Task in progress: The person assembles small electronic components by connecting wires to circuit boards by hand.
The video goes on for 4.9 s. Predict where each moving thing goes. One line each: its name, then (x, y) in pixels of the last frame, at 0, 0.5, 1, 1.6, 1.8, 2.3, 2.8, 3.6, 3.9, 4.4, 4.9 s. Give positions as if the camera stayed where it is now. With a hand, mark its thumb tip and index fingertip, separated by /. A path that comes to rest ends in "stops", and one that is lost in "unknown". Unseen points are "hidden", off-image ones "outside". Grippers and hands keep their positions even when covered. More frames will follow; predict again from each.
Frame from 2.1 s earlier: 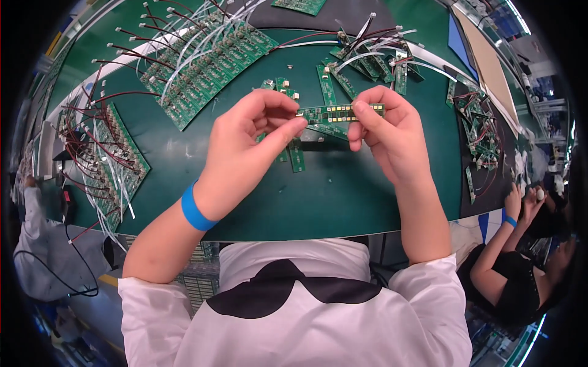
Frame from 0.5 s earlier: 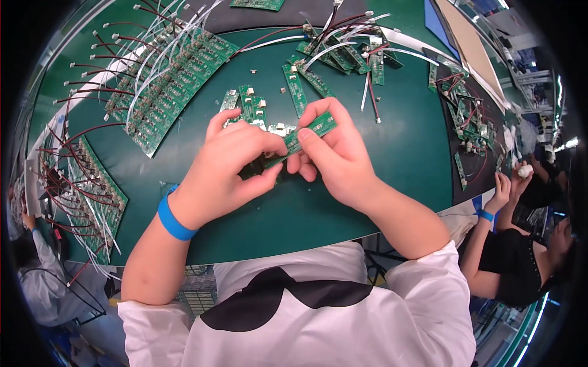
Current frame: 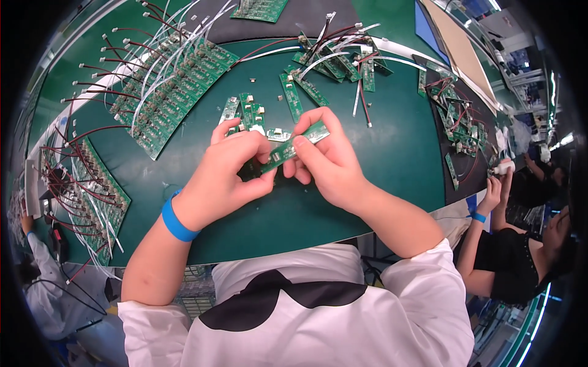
narrow green LED circuit board: (294, 147) (279, 113) (297, 154) (286, 154) (286, 153) (285, 158) (286, 158) (288, 158) stops
green circuit board with ribbon cable and red-black wire: (310, 88) (310, 88) (319, 119) (306, 145) (304, 136) stops
left hand: (267, 174)/(270, 161) (262, 145)/(255, 118) (280, 178)/(280, 153) (265, 162)/(266, 149) (265, 159)/(268, 148) (270, 166)/(279, 152) (270, 165)/(278, 153) (272, 167)/(279, 154) stops
right hand: (296, 140)/(297, 129) (331, 45)/(328, 52) (325, 111)/(317, 93) (323, 155)/(324, 152) (320, 164)/(320, 159) (317, 161)/(316, 158) stops

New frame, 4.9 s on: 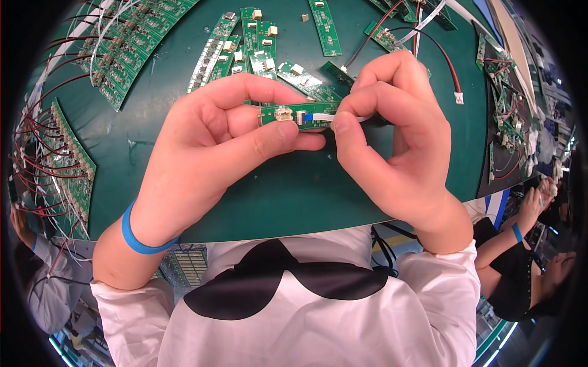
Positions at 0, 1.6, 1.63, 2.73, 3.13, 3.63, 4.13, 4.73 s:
narrow green LED circuit board: (314, 114) (206, 58) (210, 57) (281, 112) (283, 115) (278, 121) (285, 123) (524, 185)
green circuit board with ribbon cable and red-black wire: (340, 77) (295, 105) (295, 105) hidden hidden hidden hidden (487, 208)
left hand: (286, 127)/(300, 101) (210, 49)/(226, 29) (210, 47)/(228, 28) (280, 136)/(298, 94) (278, 135)/(308, 59) (270, 140)/(301, 55) (271, 150)/(312, 70) (275, 119)/(292, 51)
right hand: (350, 123)/(350, 118) (378, 19)/outside (386, 22)/outside (318, 122)/(323, 106) (325, 121)/(326, 103) (323, 136)/(320, 107) (323, 140)/(324, 119) (527, 192)/(515, 177)

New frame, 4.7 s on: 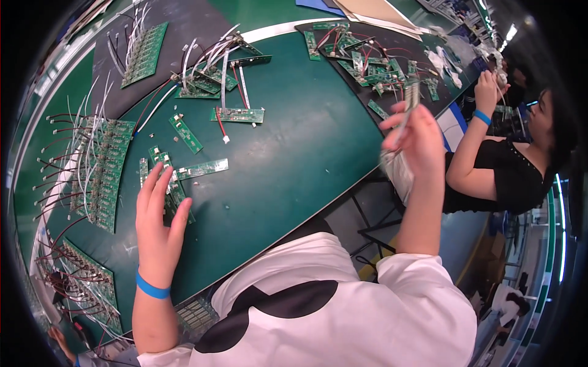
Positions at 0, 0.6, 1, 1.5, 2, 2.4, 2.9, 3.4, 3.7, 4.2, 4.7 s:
narrow green LED circuit board: (410, 103) (427, 80) hidden hidden hidden hidden hidden hidden hidden hidden hidden
narrow green LED circuit board: (202, 169) (210, 182) (213, 187) (208, 193) (219, 174) (212, 196) (211, 204) (208, 194) (202, 190) (188, 183) (200, 192)
green circuit board with ribbon cable and red-black wire: (238, 115) (238, 115) (238, 115) (238, 115) (238, 115) (238, 115) (238, 115) (237, 115) (224, 126) (221, 189) (218, 173)
left hand: (187, 203)/(171, 168) (184, 192)/(184, 186) (180, 204)/(178, 193) (192, 216)/(184, 188) (170, 195)/(171, 183) (199, 214)/(199, 200) (200, 222)/(199, 208) (202, 220)/(187, 190) (201, 217)/(192, 204) (181, 206)/(175, 186) (188, 213)/(186, 188)
right hand: (417, 105)/(397, 107) (408, 78)/(416, 80) (213, 176)/(205, 174) (204, 194)/(206, 199) (209, 174)/(216, 179) (206, 186)/(211, 196) (218, 192)/(228, 199) (227, 77)/(220, 74) (223, 112)/(205, 101) (209, 167)/(203, 165) (219, 187)/(217, 182)

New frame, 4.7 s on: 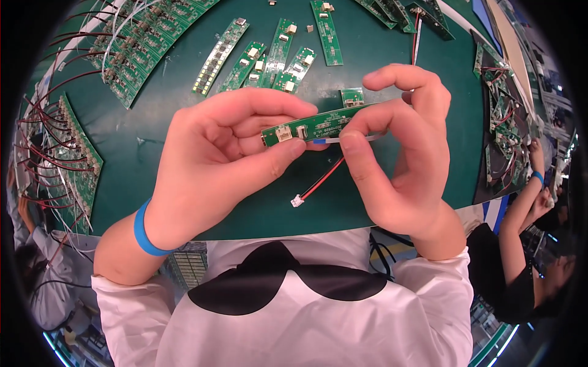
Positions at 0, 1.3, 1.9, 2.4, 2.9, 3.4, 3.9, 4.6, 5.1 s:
narrow green LED circuit board: (318, 124) (317, 124) (310, 118) (283, 102) (237, 69) (266, 96) (299, 111) (309, 121) (293, 111)
green circuit board with ribbon cable and red-black wire: (354, 115) (365, 144) (366, 151) (362, 159) (322, 130) (318, 137) (335, 153) hidden hidden
left hand: (283, 144)/(299, 103) (287, 142)/(302, 106) (288, 127)/(297, 104) (270, 109)/(261, 73) (240, 73)/(243, 49) (290, 106)/(295, 90) (292, 133)/(307, 77) (299, 143)/(330, 83) (295, 139)/(308, 70)
right hand: (355, 138)/(360, 131) (340, 125)/(345, 122) (328, 135)/(330, 123) (352, 111)/(364, 108) (403, 79)/(379, 79) (354, 131)/(362, 137) (328, 133)/(339, 113) (331, 140)/(337, 118) (351, 108)/(352, 95)

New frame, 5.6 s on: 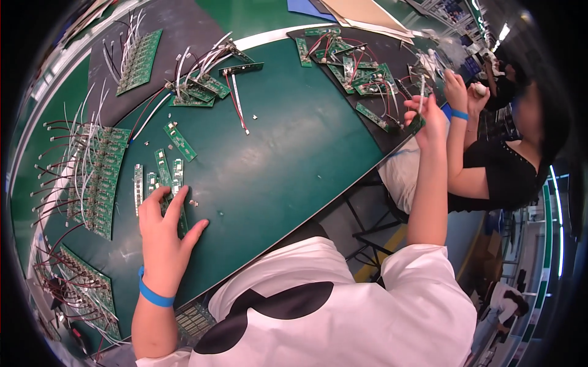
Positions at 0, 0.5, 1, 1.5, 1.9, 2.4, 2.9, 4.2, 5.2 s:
narrow green LED circuit board: (423, 96) (380, 51) hidden hidden hidden hidden hidden hidden hidden
narrow green LED circuit board: hidden hidden (170, 187) (179, 193) (180, 197) (191, 187) (211, 218) (199, 208) (186, 199)
green circuit board with ribbon cable and red-black wire: hidden hidden hidden (188, 104) (188, 104) (188, 104) (188, 104) (184, 100) (194, 181)
narrow green LED circuit board: (139, 190) (139, 190) (139, 190) (139, 190) (139, 190) (143, 184) (149, 182) stops
left hand: (196, 223)/(183, 187) (177, 203)/(176, 192) (180, 212)/(156, 177) (171, 207)/(158, 186) (166, 197)/(176, 203) (184, 210)/(172, 202) (203, 235)/(201, 226) (201, 226)/(192, 202) (183, 212)/(180, 195)
right hand: (432, 96)/(413, 98) (389, 47)/(378, 53) (377, 40)/(389, 37) (192, 211)/(177, 188) (194, 209)/(182, 193) (194, 178)/(198, 180) (201, 207)/(210, 212) (187, 76)/(197, 74) (202, 168)/(203, 168)

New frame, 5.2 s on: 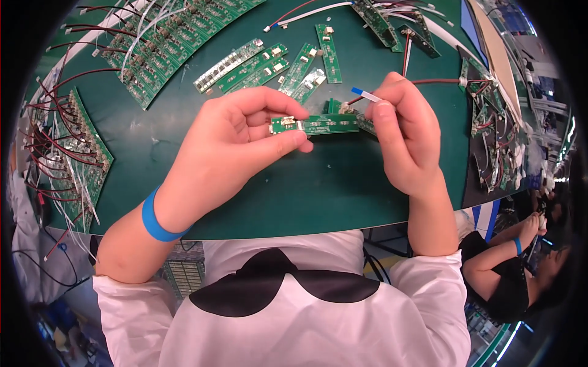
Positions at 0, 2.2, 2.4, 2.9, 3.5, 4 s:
green circuit board with ribbon cable and red-black wire: (358, 117) hidden hidden hidden (368, 138) (369, 148)
left hand: (297, 138)/(304, 113) (302, 137)/(310, 116) (303, 141)/(306, 122) (295, 128)/(295, 115) (298, 131)/(308, 96) (297, 141)/(305, 117)
right hand: (370, 109)/(367, 109) (334, 136)/(335, 133) (325, 140)/(326, 136) (317, 131)/(324, 125) (326, 130)/(328, 115) (329, 140)/(333, 127)

